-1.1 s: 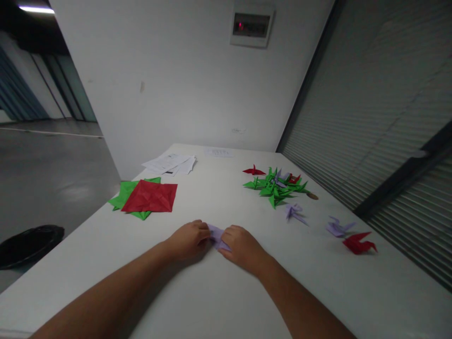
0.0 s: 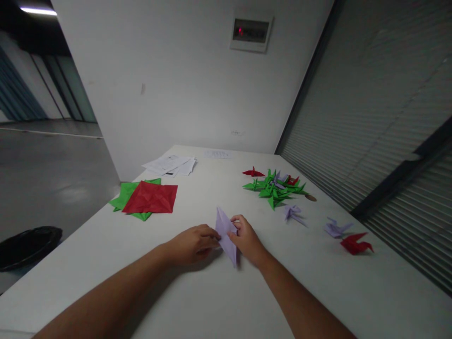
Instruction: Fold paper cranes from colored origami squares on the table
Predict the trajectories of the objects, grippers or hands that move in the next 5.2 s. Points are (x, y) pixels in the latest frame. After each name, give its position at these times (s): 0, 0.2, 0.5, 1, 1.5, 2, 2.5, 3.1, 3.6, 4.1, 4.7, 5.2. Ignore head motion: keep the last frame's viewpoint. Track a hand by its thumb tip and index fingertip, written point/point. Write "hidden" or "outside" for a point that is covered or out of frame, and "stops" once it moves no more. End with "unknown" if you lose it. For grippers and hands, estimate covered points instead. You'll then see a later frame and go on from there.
lavender origami paper: (226, 235) (224, 239) (225, 241) stops
left hand: (209, 250)/(222, 249) (211, 252)/(224, 250) (215, 261)/(227, 248) (216, 257)/(219, 254) (214, 257)/(222, 255) (214, 259)/(221, 257) (211, 254)/(221, 257) (214, 264)/(224, 269) (210, 265)/(222, 273) (213, 265)/(223, 273) (211, 270)/(219, 277) (209, 275)/(214, 279)
right hand: (228, 234)/(230, 224) (225, 238)/(228, 225) (228, 244)/(224, 228) (236, 248)/(224, 241) (229, 243)/(228, 246) (228, 241)/(230, 242) (228, 242)/(230, 240) (229, 241)/(231, 240) (233, 235)/(238, 234) (226, 246)/(222, 240) (228, 244)/(225, 231) (231, 240)/(227, 228)

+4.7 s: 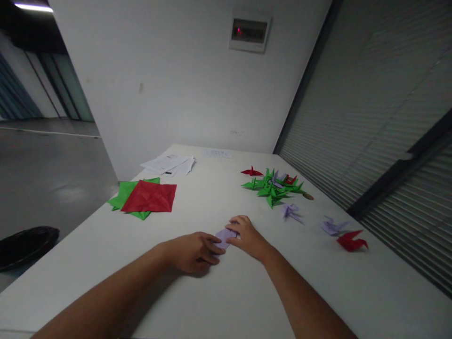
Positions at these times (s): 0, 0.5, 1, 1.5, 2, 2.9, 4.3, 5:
left hand: (210, 267)/(219, 273) (209, 271)/(213, 275) (209, 250)/(217, 241) (212, 251)/(220, 242) (217, 256)/(224, 250) (213, 252)/(220, 252) (215, 276)/(227, 257) (212, 259)/(220, 242)
right hand: (227, 241)/(224, 229) (230, 238)/(226, 226) (228, 242)/(222, 239) (227, 248)/(218, 246) (230, 246)/(219, 247) (229, 243)/(224, 245) (227, 243)/(225, 234) (226, 243)/(214, 234)

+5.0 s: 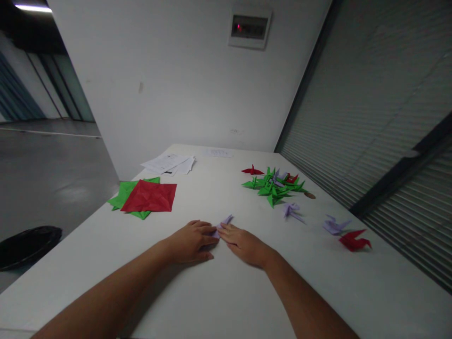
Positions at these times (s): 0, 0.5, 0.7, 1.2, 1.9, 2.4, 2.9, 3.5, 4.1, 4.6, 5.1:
lavender origami paper: (217, 234) (217, 234) (218, 232) (219, 230) (218, 232) (220, 241) (219, 244) stops
left hand: (211, 259)/(220, 241) (211, 259)/(221, 242) (211, 258)/(221, 242) (214, 259)/(222, 243) (212, 254)/(220, 238) (212, 250)/(219, 239) (214, 241)/(216, 240) (212, 245)/(218, 246) stops
right hand: (226, 243)/(214, 233) (232, 239)/(220, 225) (233, 236)/(224, 222) (232, 234)/(226, 221) (225, 249)/(217, 240) (225, 248)/(215, 240) (222, 244)/(216, 240) (224, 243)/(226, 210) (222, 245)/(220, 247) (222, 245)/(219, 247) (230, 239)/(222, 229)

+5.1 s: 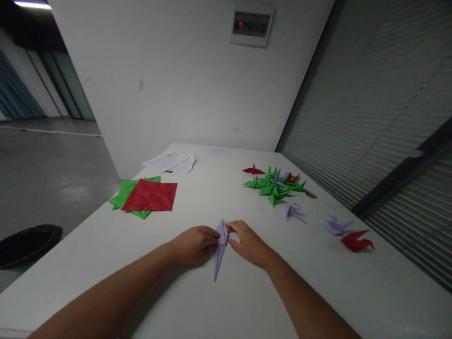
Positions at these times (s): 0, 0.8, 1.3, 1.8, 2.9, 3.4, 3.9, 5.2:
lavender origami paper: (220, 247) (221, 249) (221, 248) (215, 241) (218, 228) (219, 227) (219, 226) (215, 231)
left hand: (214, 248)/(223, 248) (219, 247)/(223, 233) (219, 245)/(221, 244) (214, 233)/(218, 233) (218, 233)/(213, 231) (218, 234)/(213, 232) (220, 237)/(208, 229) (216, 225)/(208, 214)
right hand: (231, 240)/(223, 229) (225, 246)/(217, 227) (234, 239)/(225, 226) (226, 241)/(221, 223) (223, 241)/(218, 239) (222, 234)/(228, 238) (220, 234)/(227, 227) (216, 245)/(218, 228)

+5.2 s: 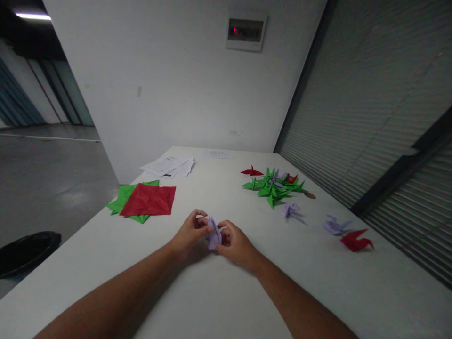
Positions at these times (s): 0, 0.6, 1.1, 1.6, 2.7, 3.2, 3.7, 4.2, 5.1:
lavender origami paper: (213, 234) (215, 225) (215, 223) (217, 225) stops
left hand: (214, 228)/(206, 217) (217, 233)/(206, 224) (216, 231)/(208, 224) (218, 233)/(210, 228) (216, 237)/(211, 233) (219, 236)/(219, 236) (220, 235)/(216, 235) (217, 232)/(212, 232) (218, 234)/(211, 227)
right hand: (214, 248)/(217, 231) (218, 233)/(221, 230) (218, 234)/(221, 231) (215, 238)/(224, 231) (217, 240)/(216, 230) (216, 239)/(220, 235) (216, 236)/(225, 233) (220, 231)/(223, 231) (220, 234)/(224, 226)

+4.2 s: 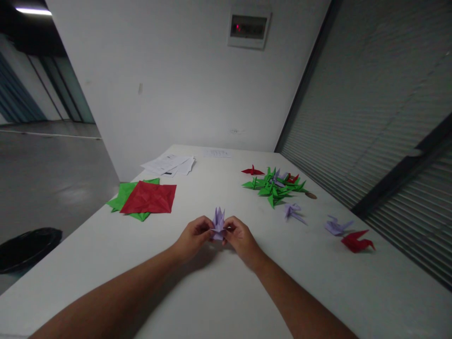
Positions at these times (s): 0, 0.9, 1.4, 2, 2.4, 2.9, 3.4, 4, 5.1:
left hand: (218, 232)/(212, 232) (218, 233)/(211, 226) (218, 235)/(216, 228) (218, 232)/(212, 234) (218, 230)/(215, 226) (216, 227)/(215, 220) (214, 227)/(213, 224) stops
right hand: (221, 231)/(224, 230) (220, 233)/(224, 225) (220, 233)/(219, 227) (221, 230)/(224, 235) (221, 229)/(222, 232) (221, 227)/(219, 228) (219, 228)/(216, 232) (227, 223)/(225, 212) (225, 227)/(223, 226)

